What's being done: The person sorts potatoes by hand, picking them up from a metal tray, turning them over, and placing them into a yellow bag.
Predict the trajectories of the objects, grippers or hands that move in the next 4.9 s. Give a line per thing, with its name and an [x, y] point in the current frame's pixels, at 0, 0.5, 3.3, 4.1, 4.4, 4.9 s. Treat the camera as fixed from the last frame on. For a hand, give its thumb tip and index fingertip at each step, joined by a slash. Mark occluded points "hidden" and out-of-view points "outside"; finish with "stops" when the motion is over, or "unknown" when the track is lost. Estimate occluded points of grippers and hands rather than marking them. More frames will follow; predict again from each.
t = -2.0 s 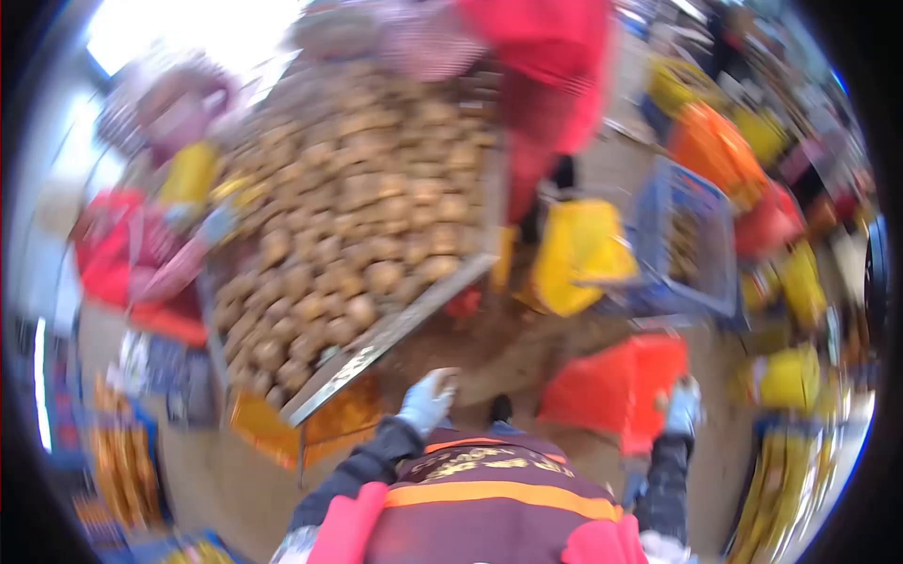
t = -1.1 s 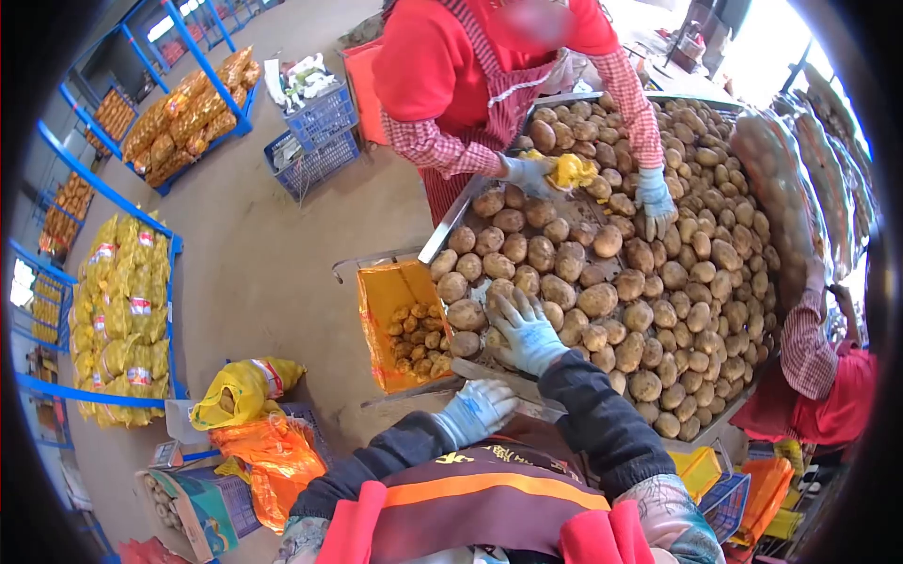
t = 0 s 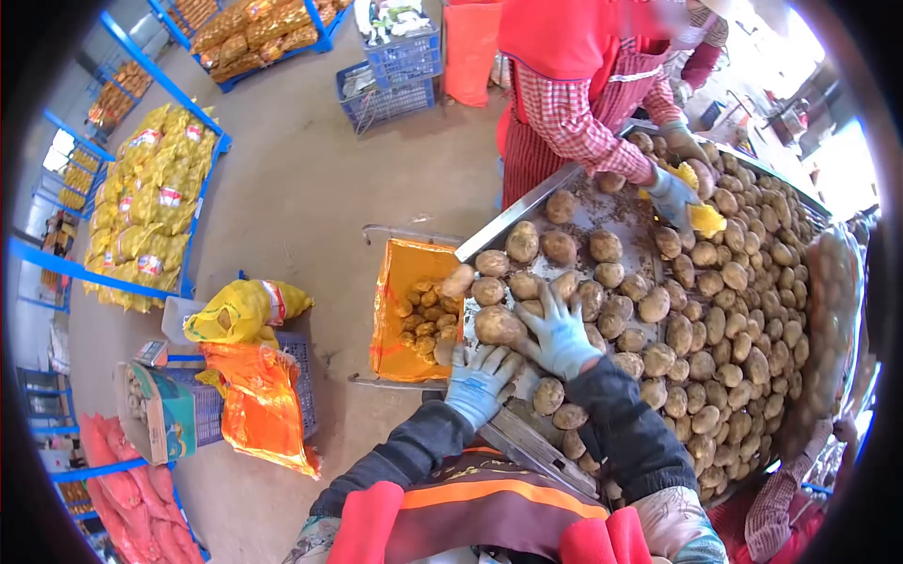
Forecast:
right hand: [521, 338]/[523, 306] [594, 273]/[620, 244] unknown

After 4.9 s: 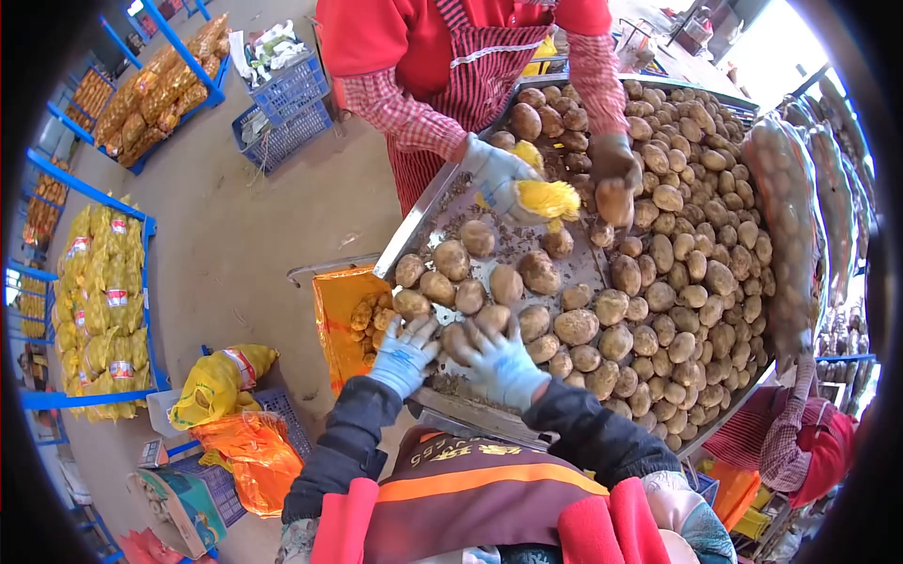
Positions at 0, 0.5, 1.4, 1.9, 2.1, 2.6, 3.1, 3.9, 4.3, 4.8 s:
large oblong potato: hidden hidden hidden hidden [534, 316] [525, 299] [526, 299] [548, 309] [544, 317] [544, 317]
left hand: [433, 363]/[439, 341] [465, 386]/[474, 350] [470, 368]/[488, 335] [475, 394]/[479, 358] [455, 380]/[461, 349] [471, 374]/[473, 342] [462, 382]/[471, 356] [459, 364]/[466, 344] [473, 295]/[471, 265] [483, 396]/[496, 352]
right hand: [472, 380]/[462, 332] [518, 379]/[536, 328] [540, 295]/[548, 269] [483, 327]/[485, 285] [511, 406]/[508, 358] [509, 345]/[509, 317] [540, 294]/[544, 267] [500, 382]/[493, 336] [499, 402]/[511, 356] [555, 321]/[576, 288]

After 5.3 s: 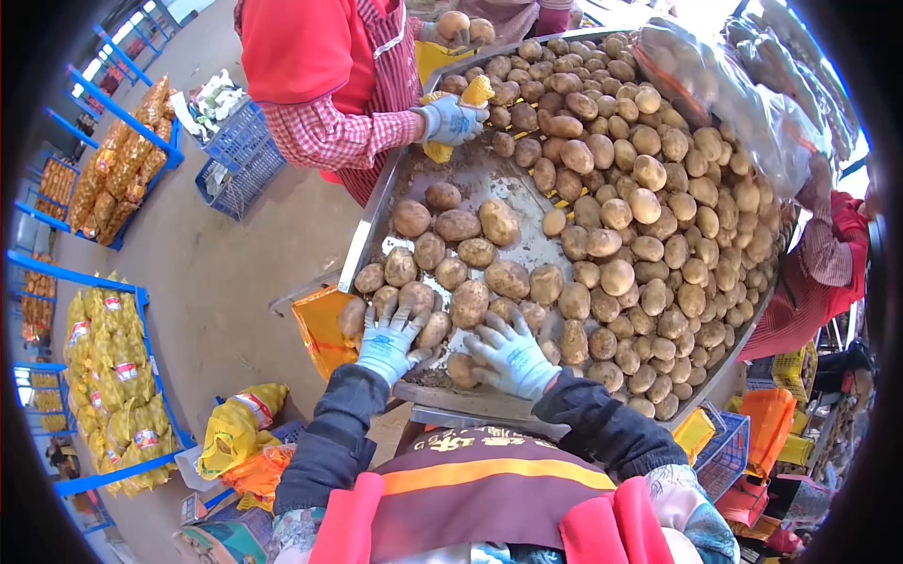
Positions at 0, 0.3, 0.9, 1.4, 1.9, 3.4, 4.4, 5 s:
large oblong potato: [468, 303] [468, 303] [494, 294] [556, 366] [574, 359] [548, 361] [555, 343] [545, 341]
left hand: [430, 357]/[426, 312] [456, 356]/[452, 318] [460, 296]/[470, 282] [521, 316]/[544, 317] [522, 311]/[551, 315] [499, 298]/[534, 314] [493, 290]/[519, 294] [504, 300]/[529, 309]
right hand: [483, 368]/[474, 329] [488, 233]/[502, 195] [493, 306]/[504, 253] [534, 336]/[535, 310] [522, 374]/[554, 305] [568, 321]/[557, 308] [525, 350]/[528, 303] [505, 353]/[526, 293]

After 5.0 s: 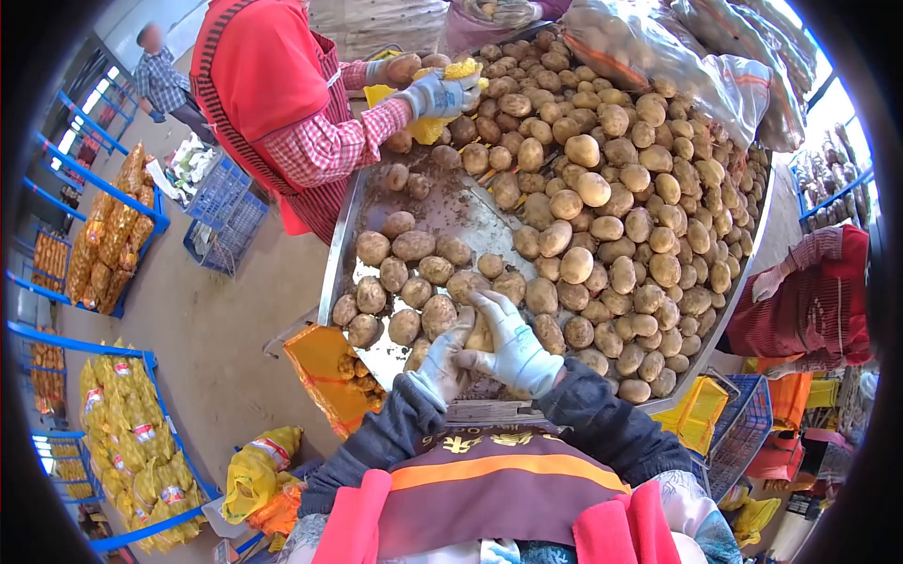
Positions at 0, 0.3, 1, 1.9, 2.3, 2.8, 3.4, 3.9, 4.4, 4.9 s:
large oblong potato: [478, 336] [478, 338] [489, 351] [654, 517] [661, 531] hidden hidden hidden hidden hidden
round pale potato: hidden hidden hidden hidden hidden hidden hidden [556, 251] [498, 331] [471, 348]
left hand: [456, 306]/[486, 311] [455, 309]/[487, 310] [468, 320]/[484, 317] [593, 393]/[600, 386] [586, 404]/[598, 398] [497, 373]/[507, 351] [447, 340]/[444, 309] [470, 334]/[450, 289] [527, 357]/[489, 297] [428, 318]/[484, 322]
right hand: [461, 356]/[472, 296] [481, 301]/[484, 286] [516, 305]/[503, 303] [668, 530]/[661, 507] [674, 538]/[671, 528] [548, 350]/[559, 313] [544, 292]/[556, 254] [549, 253]/[547, 235] [517, 305]/[505, 300] [467, 372]/[469, 318]

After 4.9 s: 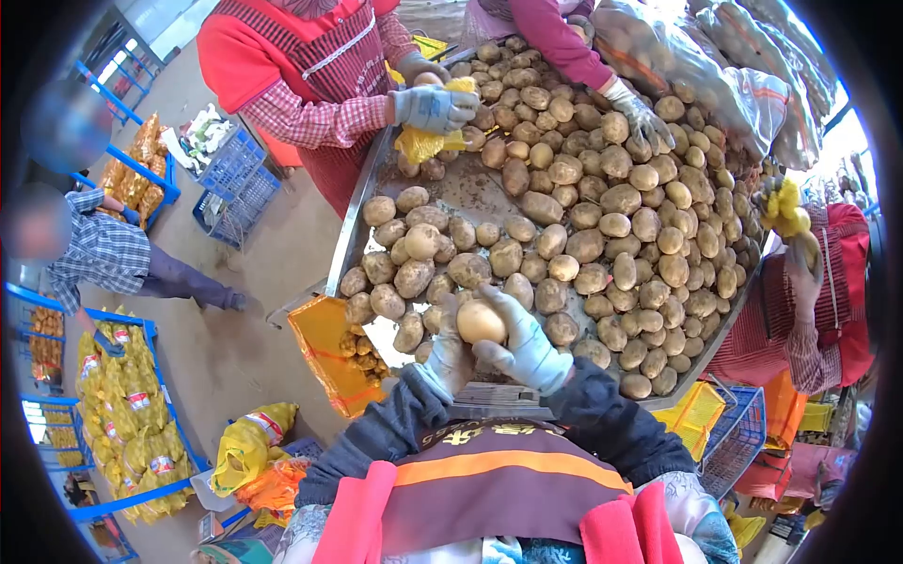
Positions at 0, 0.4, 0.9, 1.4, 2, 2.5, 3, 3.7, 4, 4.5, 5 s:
round pale potato: [481, 323] [409, 332] [359, 335] [423, 373] [480, 366] [484, 377] [535, 375] [636, 493] [630, 557] hidden hidden
round tan potato: [422, 241] [422, 241] [406, 252] [442, 317] [492, 314] [501, 330] [507, 338] [652, 472] hidden hidden hidden
left hand: [440, 290]/[495, 299] [377, 305]/[406, 301] [325, 304]/[355, 299] [409, 323]/[458, 338] [482, 329]/[473, 297] [484, 337]/[480, 312] [481, 315]/[489, 297] [604, 383]/[612, 376] [589, 378]/[594, 373] [518, 354]/[522, 348] [445, 293]/[435, 261]
right hand: [475, 346]/[482, 292] [447, 280]/[452, 275] [399, 274]/[404, 225] [460, 307]/[448, 283] [526, 297]/[491, 290] [530, 300]/[493, 300] [547, 329]/[509, 316] [661, 487]/[651, 473] [643, 560]/[642, 552] [619, 286]/[637, 253] [554, 236]/[575, 203]

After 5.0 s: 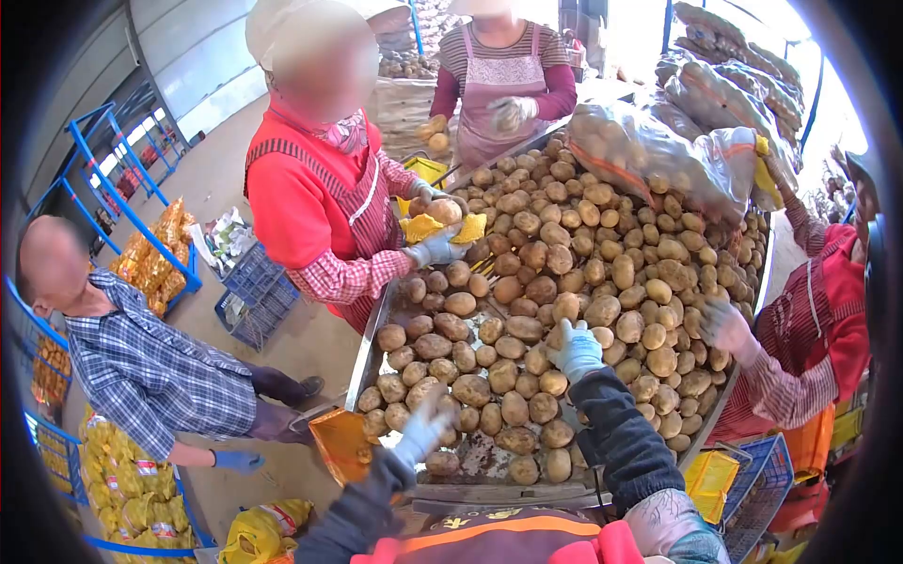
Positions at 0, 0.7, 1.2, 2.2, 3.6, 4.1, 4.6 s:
large muddy potato: [560, 338] [504, 405] [491, 429] [497, 437] hidden [487, 444] [484, 438]
left hand: [450, 410]/[441, 384] [519, 430]/[498, 381] [504, 450]/[498, 407] [511, 457]/[500, 411] unknown
right hand: [546, 352]/[563, 320] [518, 409]/[525, 377] [511, 411]/[508, 394] [510, 414]/[504, 405] [506, 408]/[500, 410] [496, 429]/[492, 418] [500, 409]/[497, 402]

